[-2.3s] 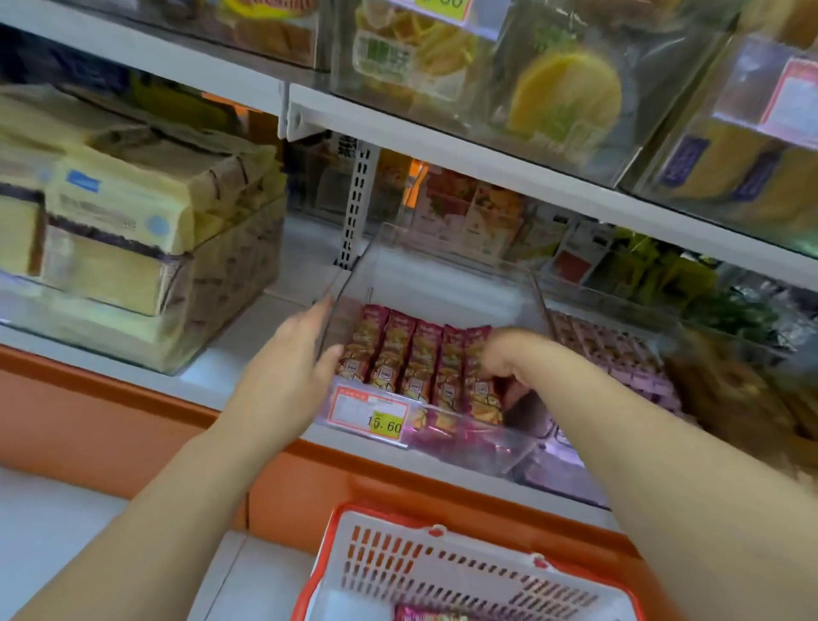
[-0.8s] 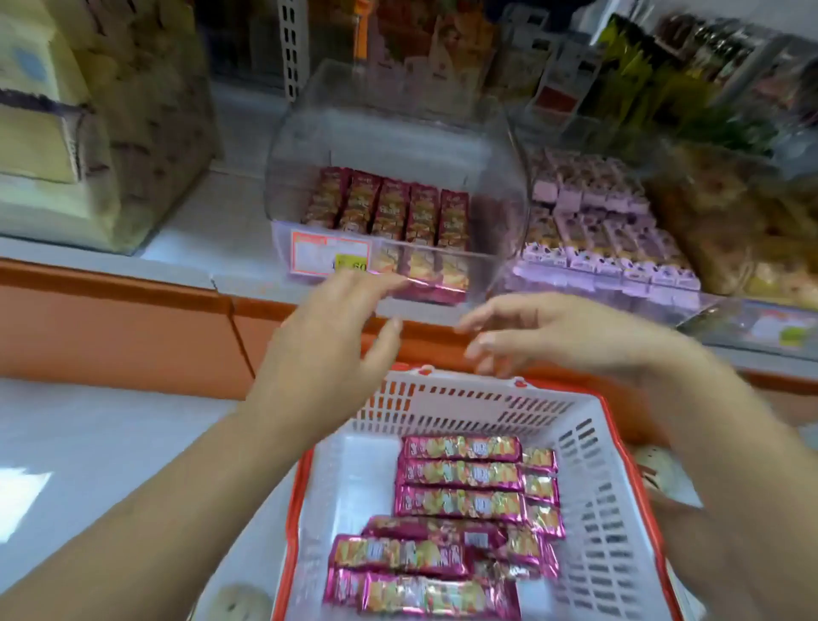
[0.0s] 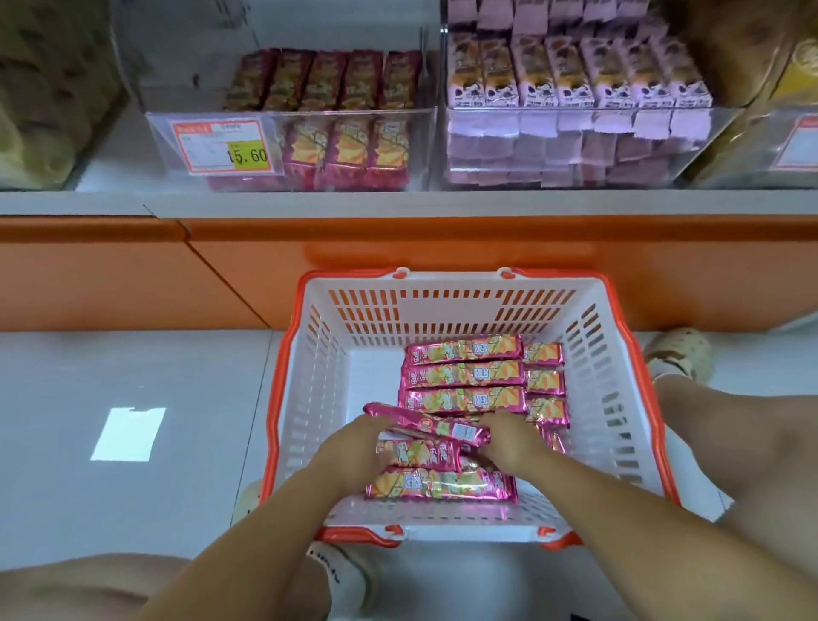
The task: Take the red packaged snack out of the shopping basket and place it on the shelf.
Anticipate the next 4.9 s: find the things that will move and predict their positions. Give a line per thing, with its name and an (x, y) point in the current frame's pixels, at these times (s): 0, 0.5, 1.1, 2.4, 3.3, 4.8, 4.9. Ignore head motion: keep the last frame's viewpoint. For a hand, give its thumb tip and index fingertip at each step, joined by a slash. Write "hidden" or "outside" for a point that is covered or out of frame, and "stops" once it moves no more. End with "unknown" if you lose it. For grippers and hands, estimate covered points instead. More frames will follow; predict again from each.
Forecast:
pink-red wafer snack pack: (427, 424) (447, 384) (468, 393) outside (230, 74) stops
pink-red wafer snack pack: (463, 399) hidden hidden hidden hidden (462, 378) (467, 386)
left hand: (393, 448)/(402, 417) (432, 427)/(423, 369) (448, 424)/(451, 386) (137, 59)/outside (102, 65)/outside (431, 438)/(431, 398) (439, 451)/(437, 409)
right hand: (478, 449)/(479, 436) (464, 372)/(476, 371) (485, 338)/(491, 347) outside outside (490, 322)/(486, 320) (493, 318)/(490, 311)

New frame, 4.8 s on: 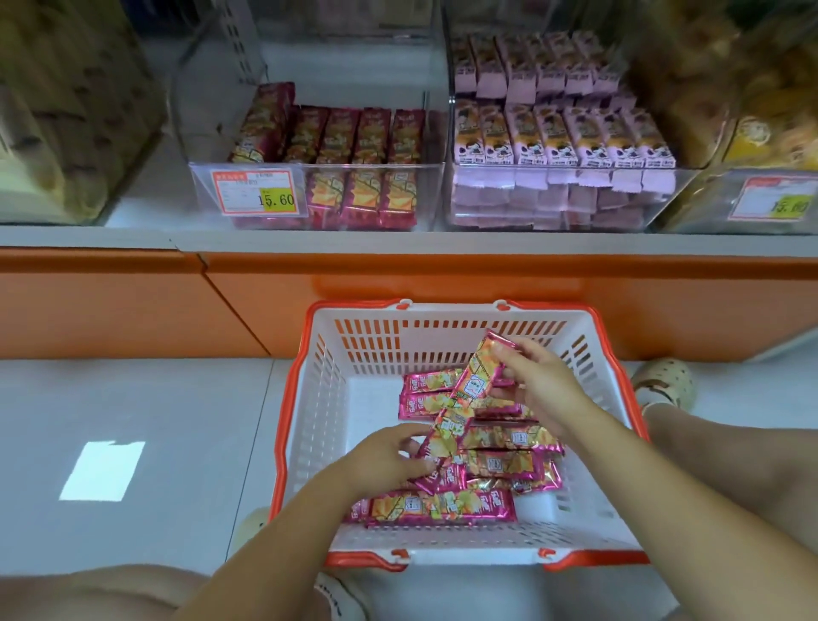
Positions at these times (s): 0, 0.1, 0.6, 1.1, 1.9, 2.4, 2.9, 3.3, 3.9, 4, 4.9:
pink-red wafer snack pack: (463, 405) (467, 413) (462, 395) (434, 412) (393, 298) (308, 124) (293, 131) (297, 124) stops
pink-red wafer snack pack: (496, 465) (496, 465) (496, 465) (496, 465) (496, 465) (496, 465) (496, 465) (496, 465) (496, 465) (496, 465) (501, 410)
left hand: (434, 463)/(433, 425) (443, 475)/(439, 435) (437, 450)/(443, 414) (384, 370)/(379, 332) (307, 204)/(284, 129) (185, 127)/(154, 62) (187, 133)/(154, 64) (355, 308)/(371, 267) (403, 461)/(410, 432) (400, 459)/(407, 429) (451, 461)/(452, 404)
right hand: (490, 351)/(485, 349) (492, 347)/(489, 341) (481, 384)/(517, 317) (460, 427)/(446, 401) (413, 347)/(399, 280) (290, 129)/(300, 122) (286, 132)/(305, 109) (450, 306)/(444, 302) (534, 472)/(509, 436) (533, 467)/(512, 438) (536, 388)/(532, 343)

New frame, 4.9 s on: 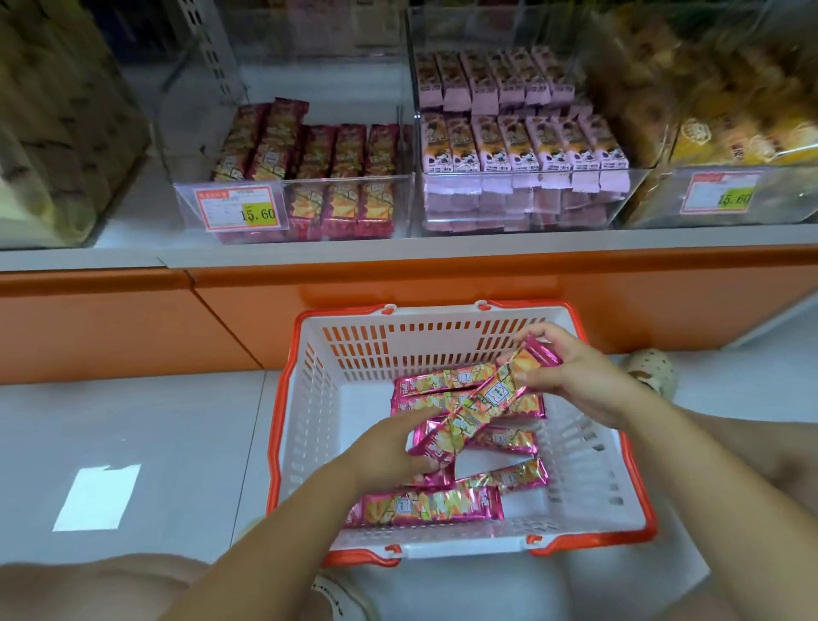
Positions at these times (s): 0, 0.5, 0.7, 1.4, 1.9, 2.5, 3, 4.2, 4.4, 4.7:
pink-red wafer snack pack: (483, 405) (470, 389) (471, 384) (417, 373) (326, 98) (302, 149) stops
pink-red wafer snack pack: (435, 405) (435, 405) (435, 405) (435, 405) (435, 405) (435, 405) (435, 405) (433, 397) (417, 385) (412, 397)
left hand: (439, 456)/(438, 402) (439, 462)/(440, 442) (430, 438)/(428, 417) (368, 326)/(366, 308) (146, 113)/(92, 54) (166, 149)/(151, 104) (224, 205)/(220, 154) (389, 429)/(377, 393) (397, 393)/(387, 394) (410, 383)/(408, 363)
right hand: (515, 381)/(509, 339) (498, 356)/(499, 330) (509, 343)/(508, 335) (461, 428)/(443, 378) (354, 182)/(352, 116) (300, 190)/(319, 143) (435, 204)/(425, 177) (457, 412)/(467, 390) (452, 426)/(472, 406) (451, 452)/(451, 407)

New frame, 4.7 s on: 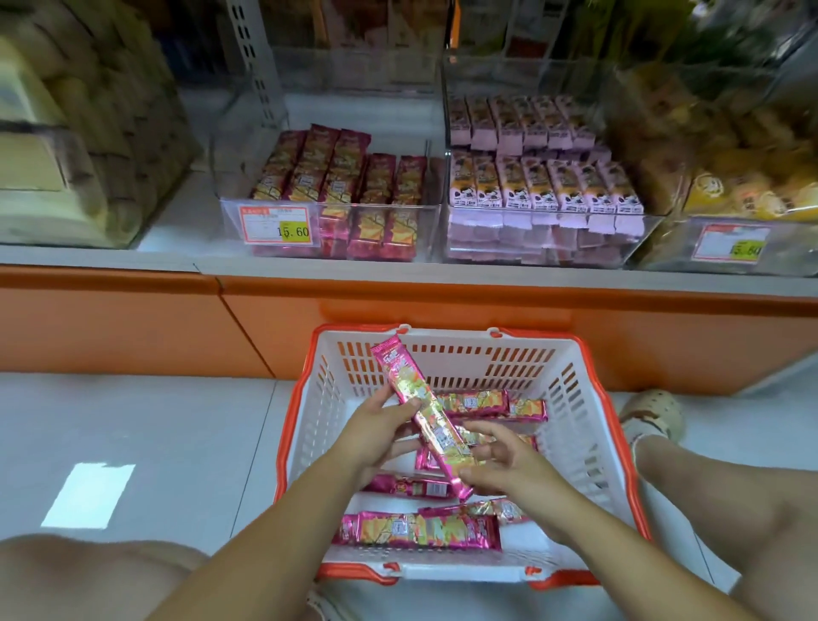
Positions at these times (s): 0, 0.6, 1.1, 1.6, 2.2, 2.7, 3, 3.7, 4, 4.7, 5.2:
pink-red wafer snack pack: (423, 416) (427, 401) (385, 125) (367, 176) (374, 186) stops
pink-red wafer snack pack: (463, 403) (463, 403) (463, 403) (463, 403) (463, 403) (454, 402) (446, 413) (422, 402) (427, 413) (423, 314) (397, 140)
left hand: (420, 403)/(419, 383) (418, 393)/(421, 361) (236, 168)/(198, 121) (227, 173)/(202, 129) (325, 236)/(335, 193) (399, 425)/(404, 397) (393, 435)/(396, 406) (415, 404)/(413, 389) (418, 405)/(419, 383) (399, 283)/(410, 249) (230, 168)/(193, 117)
right hand: (457, 474)/(459, 429) (448, 458)/(445, 406) (380, 164)/(379, 130) (360, 205)/(386, 185) (419, 272)/(406, 269) (491, 414)/(487, 380) (481, 429)/(481, 414) (439, 466)/(450, 430) (442, 470)/(442, 418) (425, 314)/(427, 264) (393, 134)/(403, 124)

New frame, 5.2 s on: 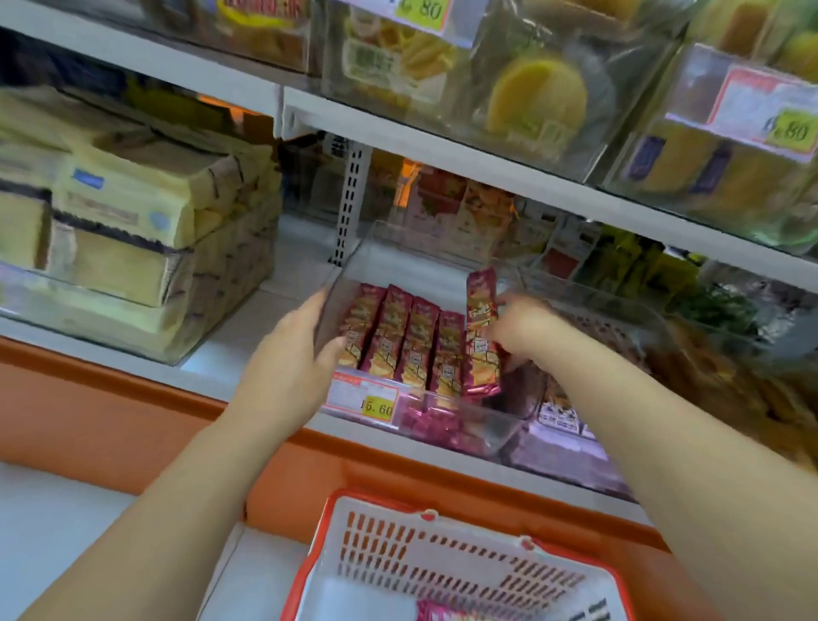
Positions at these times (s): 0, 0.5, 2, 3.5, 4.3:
pink-red wafer snack pack: (482, 333) (477, 367) stops
pink-red wafer snack pack: hidden hidden outside (483, 606) (504, 601)
left hand: (340, 333)/(321, 280) (325, 327)/(329, 277) outside outside outside
right hand: (484, 331)/(489, 320) (480, 374)/(479, 349) outside outside/(519, 593) outside/(519, 562)

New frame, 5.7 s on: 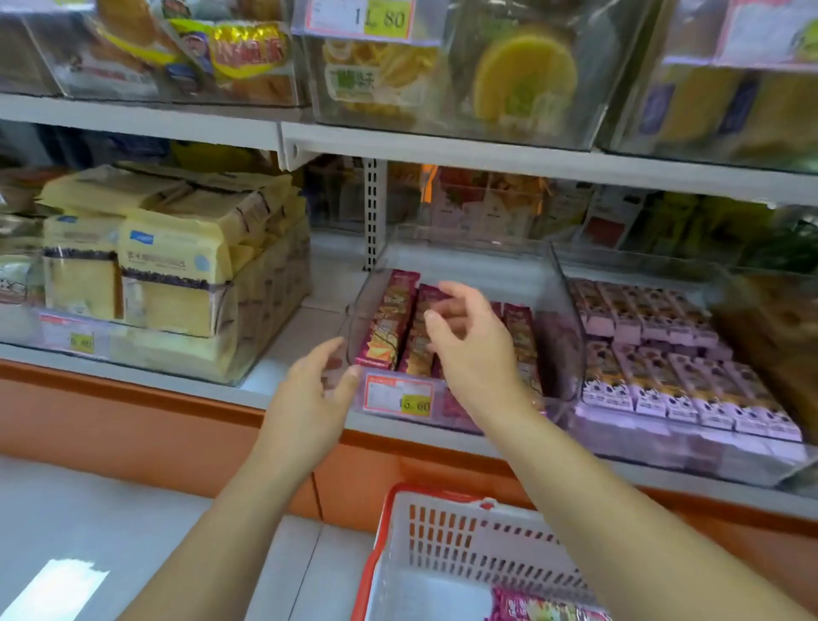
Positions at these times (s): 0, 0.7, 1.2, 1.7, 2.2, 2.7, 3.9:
pink-red wafer snack pack: hidden outside outside outside outside (533, 480) (428, 324)
left hand: (354, 371)/(342, 337) outside outside outside outside (439, 433)/(426, 399) (362, 365)/(347, 309)
right hand: (440, 327)/(443, 296) outside outside outside/(598, 600) outside/(564, 615) (539, 545)/(552, 466) (486, 359)/(485, 320)

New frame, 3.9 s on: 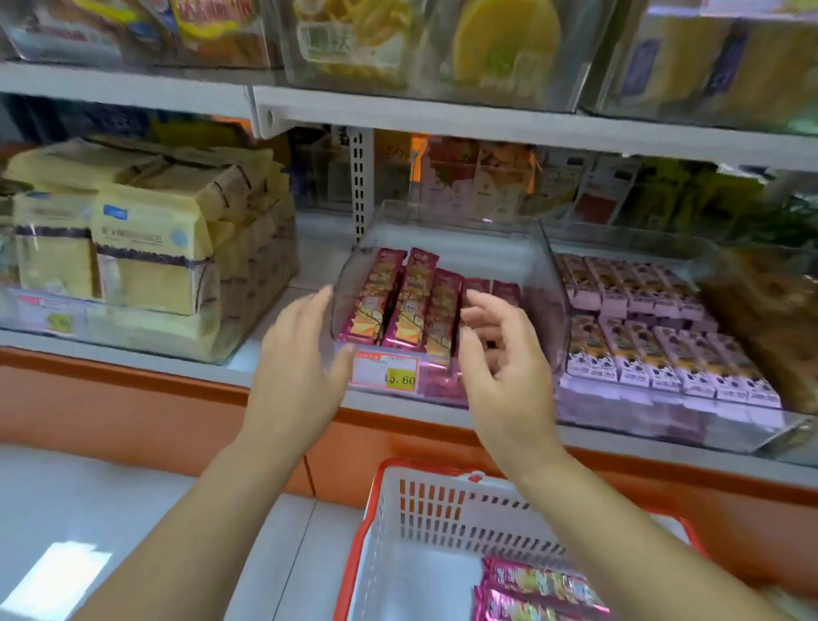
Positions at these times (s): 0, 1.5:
left hand: (346, 340)/(329, 283) outside
right hand: (468, 330)/(466, 291) (583, 617)/(572, 601)

